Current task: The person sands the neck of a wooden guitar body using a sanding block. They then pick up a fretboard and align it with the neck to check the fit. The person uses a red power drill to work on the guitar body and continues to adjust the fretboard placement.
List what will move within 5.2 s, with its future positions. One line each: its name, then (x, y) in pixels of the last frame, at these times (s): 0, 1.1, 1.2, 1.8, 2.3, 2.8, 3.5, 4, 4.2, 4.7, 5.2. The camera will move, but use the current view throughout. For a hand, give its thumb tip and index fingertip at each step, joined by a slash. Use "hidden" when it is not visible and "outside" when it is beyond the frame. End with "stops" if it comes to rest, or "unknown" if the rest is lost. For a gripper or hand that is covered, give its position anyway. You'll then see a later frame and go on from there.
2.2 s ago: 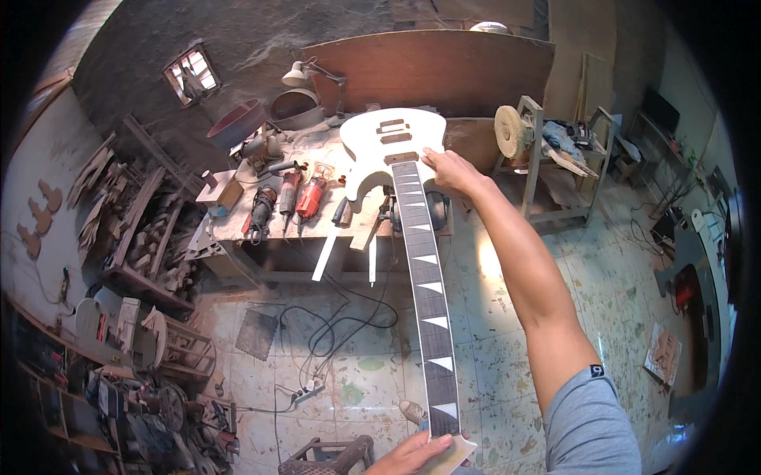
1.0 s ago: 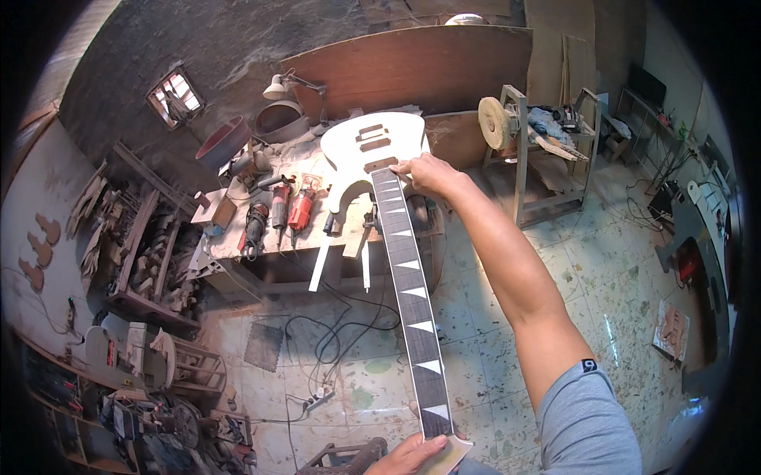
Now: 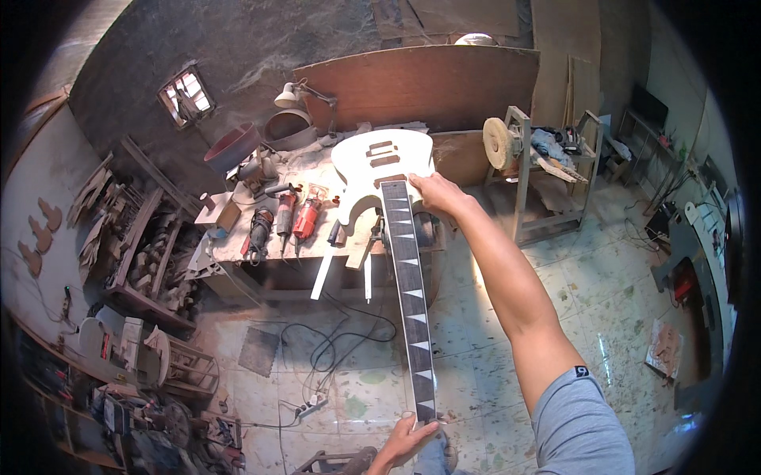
guitar neck with dark fretboard and white triangular inlays: (411, 293) (291, 310) (291, 300) (293, 241) (331, 203) (344, 208) (346, 208) (348, 208) (348, 207) (339, 203) (339, 142)
left hand: (434, 424)/(436, 420) (351, 417)/(346, 419) (347, 407)/(344, 408) (325, 332)/(327, 338) (330, 264)/(330, 268) (339, 259)/(340, 263) (311, 267)/(311, 267) (350, 263)/(337, 265) (348, 261)/(337, 264) (334, 242)/(333, 250) (353, 288)/(345, 272)
right hand: (427, 194)/(410, 179) (433, 394)/(430, 389) (446, 375)/(444, 370) (485, 339)/(484, 342) (457, 355)/(457, 358) (429, 418)/(429, 422) (479, 319)/(484, 316) (420, 376)/(420, 374) (422, 388)/(423, 386) (381, 328)/(389, 325) (271, 164)/(324, 105)

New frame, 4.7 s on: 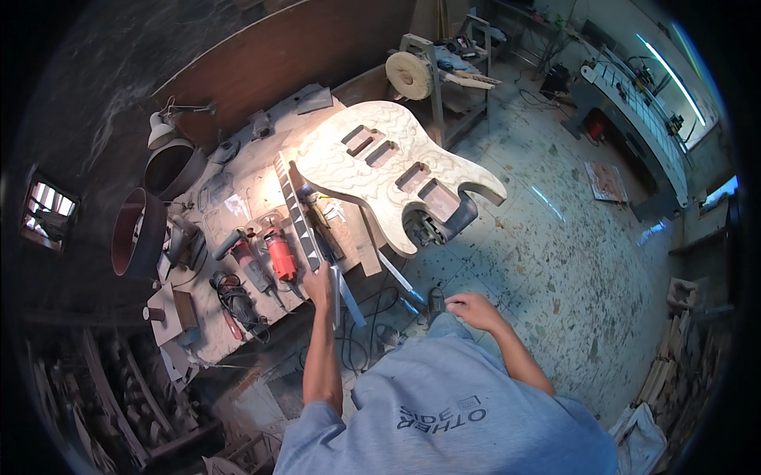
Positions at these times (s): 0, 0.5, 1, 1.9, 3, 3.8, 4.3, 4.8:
guitar neck with dark fretboard and white triangular inlays: (301, 221) (327, 160) (483, 201) (449, 206) (445, 204) (447, 202) (431, 189) (434, 193)
left hand: (324, 263)/(322, 269) (444, 304)/(421, 295) (383, 208)/(391, 210) (412, 197)/(419, 182) (421, 214)/(421, 170) (423, 202)/(418, 170) (430, 212)/(416, 166) (430, 212)/(418, 170)
right hand: (449, 308)/(447, 300) (342, 264)/(379, 127) (513, 272)/(523, 221) (514, 295)/(513, 250) (517, 300)/(515, 254) (541, 325)/(549, 308) (524, 309)/(524, 271) (519, 302)/(518, 259)

